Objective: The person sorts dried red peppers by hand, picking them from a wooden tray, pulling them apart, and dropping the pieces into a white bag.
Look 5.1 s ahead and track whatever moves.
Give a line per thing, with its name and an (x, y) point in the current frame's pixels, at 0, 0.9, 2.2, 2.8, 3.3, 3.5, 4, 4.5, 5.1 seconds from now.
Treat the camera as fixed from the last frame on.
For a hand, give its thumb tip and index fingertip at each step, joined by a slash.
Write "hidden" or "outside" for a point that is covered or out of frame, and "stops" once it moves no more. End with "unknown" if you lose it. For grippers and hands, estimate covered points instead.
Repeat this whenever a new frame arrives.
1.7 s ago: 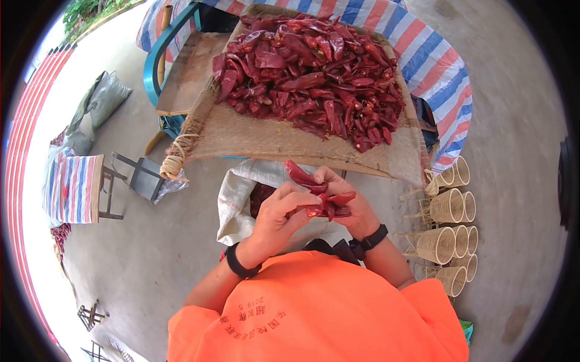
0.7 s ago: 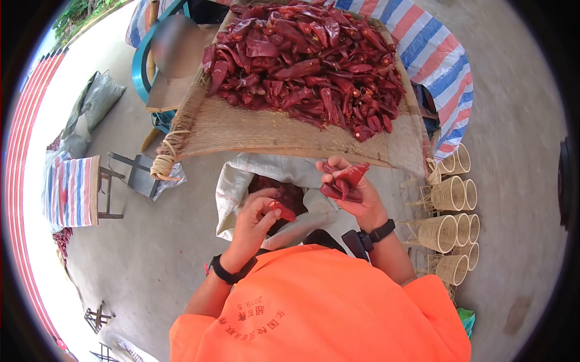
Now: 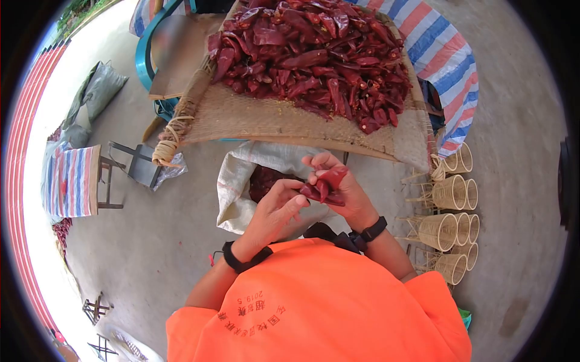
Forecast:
small dried red pepper: (368, 125) (368, 125) (368, 125) (368, 125) (368, 125) (370, 124) (353, 145) hidden hidden
left hand: (304, 199)/(302, 186) (308, 205)/(306, 202) (295, 220)/(291, 195) (271, 241)/(266, 233) (281, 239)/(275, 237) (281, 240)/(273, 238) (274, 235)/(273, 228) (288, 216)/(290, 198) (263, 17)/(211, 6)
right hand: (323, 172)/(317, 162) (323, 163)/(318, 160) (316, 178)/(313, 168) (301, 196)/(293, 180) (371, 133)/(377, 116) (371, 131)/(377, 119) (362, 144)/(363, 138) (352, 141)/(358, 126) (344, 145)/(347, 132)

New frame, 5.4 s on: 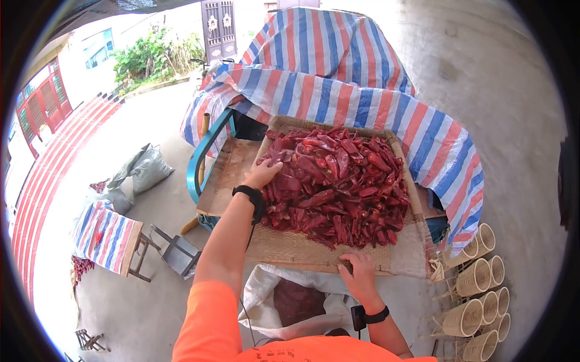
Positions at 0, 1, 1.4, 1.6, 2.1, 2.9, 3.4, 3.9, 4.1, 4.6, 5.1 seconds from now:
bunch of dried red peppers: hidden (308, 200) (313, 223) (309, 244) (299, 277) (295, 285) (278, 295) (278, 295) (276, 290) (292, 303) hidden
dried red pepper: hidden hidden hidden hidden hidden hidden (302, 289) (312, 290) (330, 288) (307, 302) hidden
left hand: (280, 165)/(269, 159) (312, 209)/(308, 198) (293, 224)/(312, 221) (285, 247)/(305, 244) (274, 284)/(294, 277) (277, 294)/(297, 292) (272, 315)/(284, 303) (278, 310)/(290, 299) (277, 303)/(286, 296) (294, 313)/(286, 306) (289, 238)/(274, 209)
right hand: (342, 267)/(344, 257) (344, 264)/(346, 256) (340, 245)/(347, 216) (339, 251)/(334, 229) (326, 286)/(330, 270) (308, 304)/(305, 299) (333, 297)/(330, 298) (318, 293)/(317, 285) (331, 286)/(328, 282) (323, 291)/(321, 286) (320, 295)/(319, 292)

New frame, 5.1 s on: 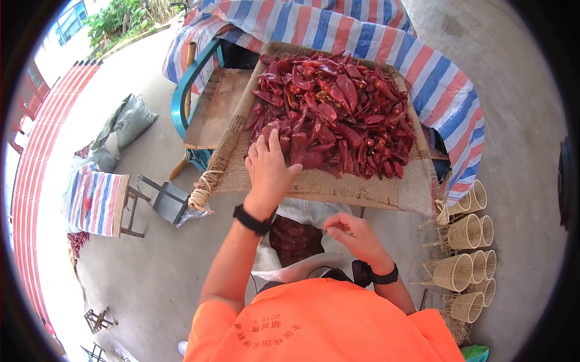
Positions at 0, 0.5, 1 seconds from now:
bunch of dried red peppers: (276, 140) (285, 139) (307, 159)
left hand: (292, 164)/(275, 130) (279, 148)/(279, 134) (303, 175)/(297, 161)
right hand: (330, 231)/(328, 227) (334, 230)/(331, 227) (328, 193)/(334, 173)

